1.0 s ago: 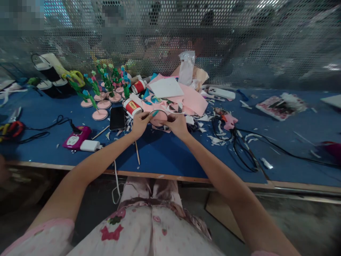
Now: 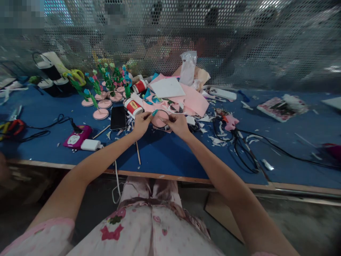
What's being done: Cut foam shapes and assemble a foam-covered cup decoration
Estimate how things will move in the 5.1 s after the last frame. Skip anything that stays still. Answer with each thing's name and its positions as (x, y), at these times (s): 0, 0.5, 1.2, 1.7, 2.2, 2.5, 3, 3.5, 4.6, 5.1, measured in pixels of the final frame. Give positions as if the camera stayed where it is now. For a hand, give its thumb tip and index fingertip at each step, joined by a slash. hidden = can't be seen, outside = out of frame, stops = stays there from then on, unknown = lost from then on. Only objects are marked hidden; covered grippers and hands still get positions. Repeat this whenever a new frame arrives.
round pink foam-covered lid: (160, 119) (160, 118) (160, 118) (161, 118) (158, 121) (161, 118) (167, 110) (161, 116) (164, 113) (169, 110)
left hand: (155, 113)/(155, 117) (157, 113)/(156, 116) (156, 116)/(156, 114) (157, 116)/(158, 113) (153, 114)/(154, 117) (148, 110)/(149, 115) (147, 109)/(149, 115) (155, 114)/(155, 108) (145, 109)/(146, 111) (155, 114)/(154, 115)
right hand: (160, 117)/(173, 124) (159, 118)/(172, 124) (163, 115)/(168, 120) (163, 116)/(171, 122) (159, 119)/(168, 123) (162, 115)/(169, 120) (169, 110)/(173, 116) (162, 114)/(168, 121) (167, 112)/(173, 121) (173, 108)/(173, 116)

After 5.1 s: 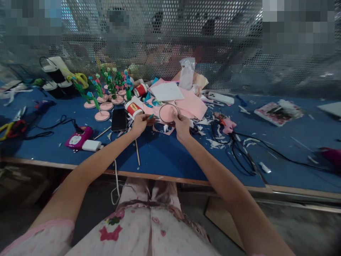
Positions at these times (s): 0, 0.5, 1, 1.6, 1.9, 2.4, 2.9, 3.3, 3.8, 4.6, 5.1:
round pink foam-covered lid: (168, 113) (168, 113) (168, 113) (169, 112) (163, 116) (159, 117) (156, 110) (156, 119) stops
thin wooden stick: (137, 151) (137, 151) (137, 151) (137, 151) (137, 151) (137, 151) (137, 151) (137, 151) (137, 151) (153, 146) (159, 98)
red-handled knife: (186, 132) (186, 132) (186, 132) (186, 132) (186, 132) (186, 132) (186, 132) (183, 127) (179, 123) (192, 114) (190, 112)
left hand: (155, 116)/(154, 117) (154, 117)/(154, 117) (151, 113)/(153, 118) (151, 114)/(155, 119) (156, 117)/(156, 111) (157, 116)/(155, 120) (149, 109)/(149, 112) (153, 116)/(151, 113) (132, 132)/(142, 132) (148, 128)/(150, 132) (150, 110)/(150, 108)
right hand: (172, 111)/(173, 118) (171, 110)/(174, 120) (171, 110)/(175, 120) (172, 109)/(173, 118) (165, 115)/(168, 124) (162, 117)/(164, 123) (167, 114)/(166, 120) (169, 114)/(170, 125) (176, 129)/(186, 118) (186, 107)/(185, 113) (193, 114)/(202, 107)

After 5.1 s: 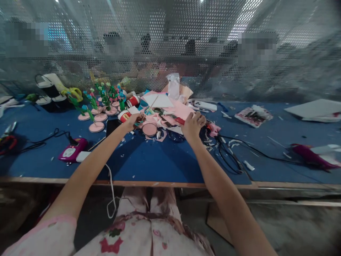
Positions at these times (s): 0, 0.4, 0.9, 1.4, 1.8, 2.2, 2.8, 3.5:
thin wooden stick: (150, 109) hidden hidden hidden (143, 110) (146, 109) (148, 110) (161, 110)
blue-handled scissors: (175, 135) (175, 135) (175, 135) (174, 131) (174, 120) (177, 117) (174, 122) (171, 125)
left hand: (143, 119)/(143, 118) (152, 132)/(157, 133) (154, 127)/(157, 134) (159, 132)/(159, 135) (149, 117)/(149, 119) (148, 118)/(150, 117) (151, 108)/(154, 110) (157, 119)/(159, 122)
right hand: (182, 121)/(189, 115) (172, 130)/(172, 127) (178, 124)/(183, 119) (174, 132)/(178, 132) (170, 124)/(172, 127) (178, 113)/(170, 123) (178, 115)/(166, 127) (167, 123)/(166, 130)

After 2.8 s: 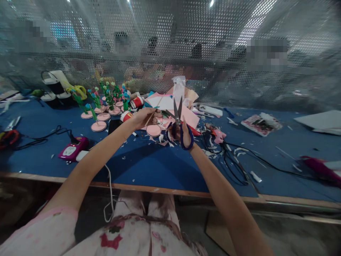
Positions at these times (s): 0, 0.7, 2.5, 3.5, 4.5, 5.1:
thin wooden stick: (153, 112) (167, 114) (161, 120) (160, 121) (164, 122) (163, 119)
blue-handled scissors: (178, 126) (175, 129) (174, 131) stops
left hand: (155, 110)/(159, 112) (161, 122)/(163, 124) (158, 125)/(161, 129) (158, 126)/(161, 131) (154, 131)/(152, 134) (156, 125)/(151, 130)
right hand: (183, 119)/(169, 131) (172, 126)/(170, 133) (167, 129)/(170, 136) stops

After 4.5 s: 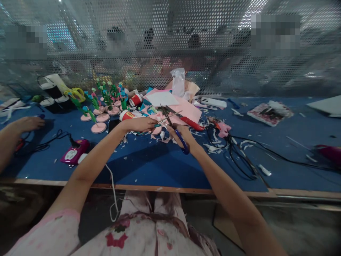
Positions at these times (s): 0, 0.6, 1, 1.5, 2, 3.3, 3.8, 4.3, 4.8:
thin wooden stick: (164, 119) (162, 117) (162, 113) (164, 113) (167, 113) (164, 115) (167, 120) (167, 122) (167, 117)
blue-handled scissors: (175, 131) (174, 129) (174, 126) (176, 127) (177, 127) (175, 128) (180, 128) (183, 129) (176, 129)
left hand: (154, 130)/(152, 132) (155, 123)/(151, 129) (154, 120)/(150, 124) unknown

